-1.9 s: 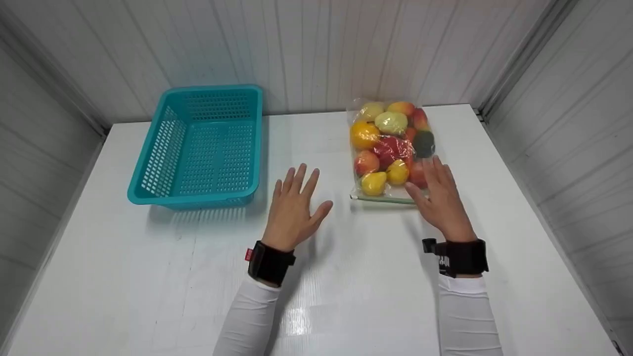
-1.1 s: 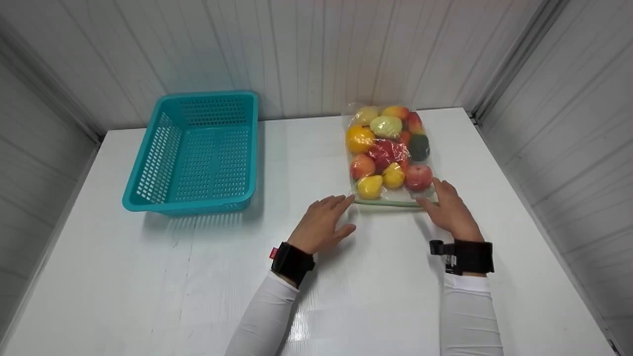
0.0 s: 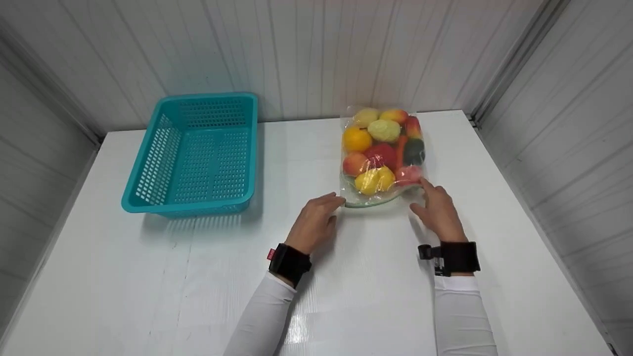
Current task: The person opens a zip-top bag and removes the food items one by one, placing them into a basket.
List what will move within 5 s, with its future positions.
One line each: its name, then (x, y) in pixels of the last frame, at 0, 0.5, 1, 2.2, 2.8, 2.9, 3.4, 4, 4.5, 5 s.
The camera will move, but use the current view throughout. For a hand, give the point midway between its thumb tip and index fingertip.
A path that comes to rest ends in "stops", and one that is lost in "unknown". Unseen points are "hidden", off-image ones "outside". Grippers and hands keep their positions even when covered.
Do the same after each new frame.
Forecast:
clear zip-top bag of fruit: (384, 157) (367, 161) (350, 160) (340, 163) (339, 170) (339, 169) (339, 173) (342, 177) stops
pinkish-red peach: (408, 176) (387, 178) (372, 170) (358, 161) (356, 168) (356, 169) (355, 174) (362, 181) (365, 187) (381, 206)
yellow lemon: (385, 179) (366, 185) (353, 184) (349, 182) (348, 195) (348, 195) (349, 201) hidden hidden hidden
left hand: (335, 208) (319, 195) (296, 193) (304, 188) (300, 184) (300, 183) (308, 187) (316, 198) stops
right hand: (414, 189) (388, 185) (377, 183) (376, 177) (399, 191) (404, 192) (376, 186) (315, 194) stops

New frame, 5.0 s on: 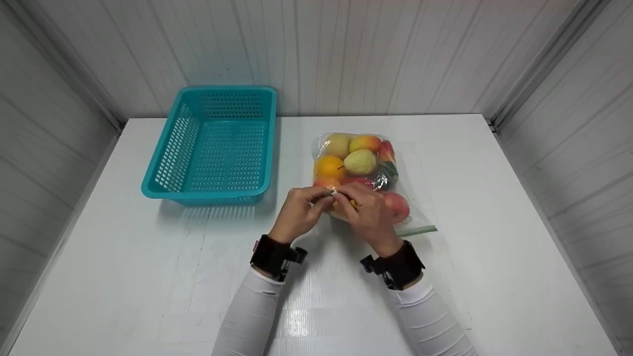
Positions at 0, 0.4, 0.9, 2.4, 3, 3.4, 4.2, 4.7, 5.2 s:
clear zip-top bag of fruit: (359, 178) (360, 178) (359, 177) (352, 174) stops
pinkish-red peach: (396, 208) (396, 211) (397, 211) hidden hidden hidden hidden (378, 195) (379, 194)
left hand: (332, 198) (330, 194) (327, 187) (310, 177) (304, 176) (299, 173) (295, 171) stops
right hand: (331, 192) (333, 192) (335, 190) (346, 189) (352, 187) (356, 186) (365, 186) (371, 184) (375, 183)

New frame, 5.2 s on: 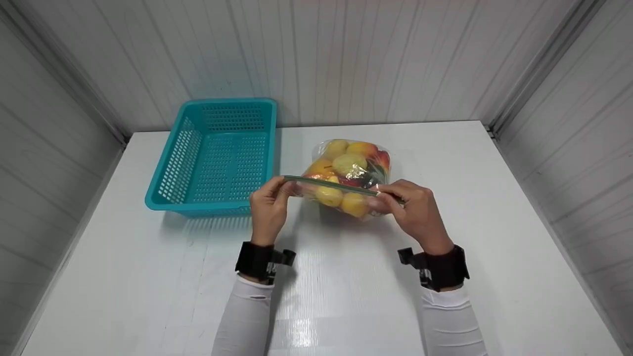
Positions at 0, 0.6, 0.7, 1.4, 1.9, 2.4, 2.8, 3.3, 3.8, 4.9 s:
pinkish-red peach: (378, 202) (377, 196) (377, 196) (377, 194) (377, 194) (374, 194) (368, 194) (366, 199) (364, 208) (359, 198)
yellow lemon: (354, 205) (352, 203) (353, 202) (351, 200) (351, 201) (351, 204) (348, 208) (346, 213) (344, 220) (338, 212)
left hand: (292, 180) (289, 179) (288, 178) (285, 177) (285, 178) (290, 180) (300, 183) (308, 185) (296, 181) (296, 178)
right hand: (374, 191) (386, 191) (388, 190) (399, 188) (403, 187) (393, 187) (374, 189) (373, 196) (378, 214) (377, 200)

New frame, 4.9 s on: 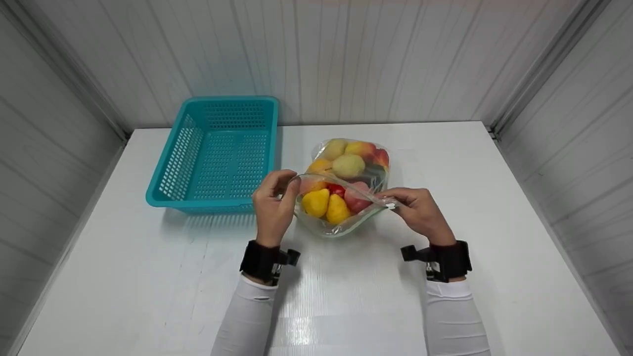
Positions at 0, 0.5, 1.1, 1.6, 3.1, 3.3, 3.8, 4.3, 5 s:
pinkish-red peach: (358, 197) (355, 197) (353, 198) (354, 199) (345, 203) (340, 206) (331, 205) (263, 163) (249, 175)
left hand: (295, 175) (292, 177) (337, 199) (353, 197) (349, 198) (345, 201) (330, 200) (258, 158) (247, 167)

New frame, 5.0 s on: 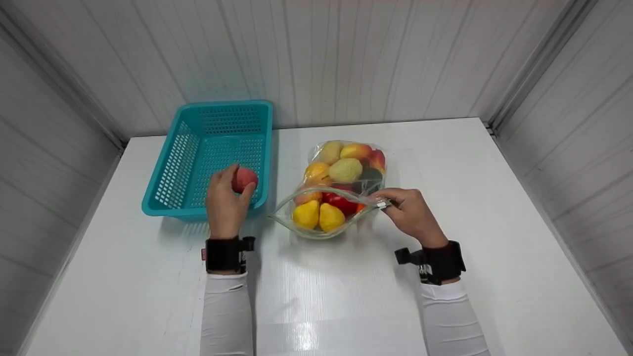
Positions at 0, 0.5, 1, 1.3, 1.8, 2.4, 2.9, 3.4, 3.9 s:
pinkish-red peach: (244, 181) (246, 188) (249, 194) (247, 195) stops
left hand: (242, 173) (243, 181) (247, 191) (255, 179) (289, 184) (340, 224) (332, 216) (336, 217) (336, 220)

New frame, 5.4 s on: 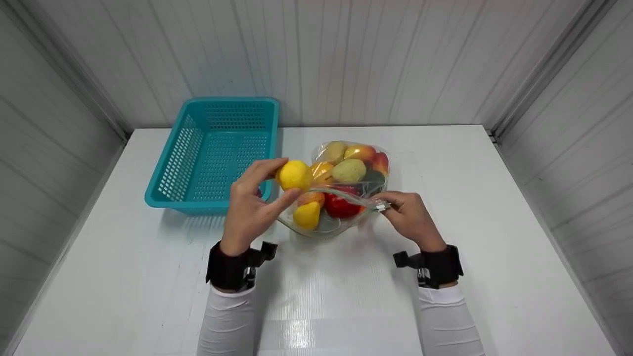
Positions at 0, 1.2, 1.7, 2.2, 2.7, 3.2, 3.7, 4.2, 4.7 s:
yellow lemon: (295, 176) (223, 181) (226, 187) (223, 191) stops
left hand: (291, 174) (219, 175) (224, 189) (229, 185) (276, 179) (342, 218) (330, 210) (323, 212) (316, 208)

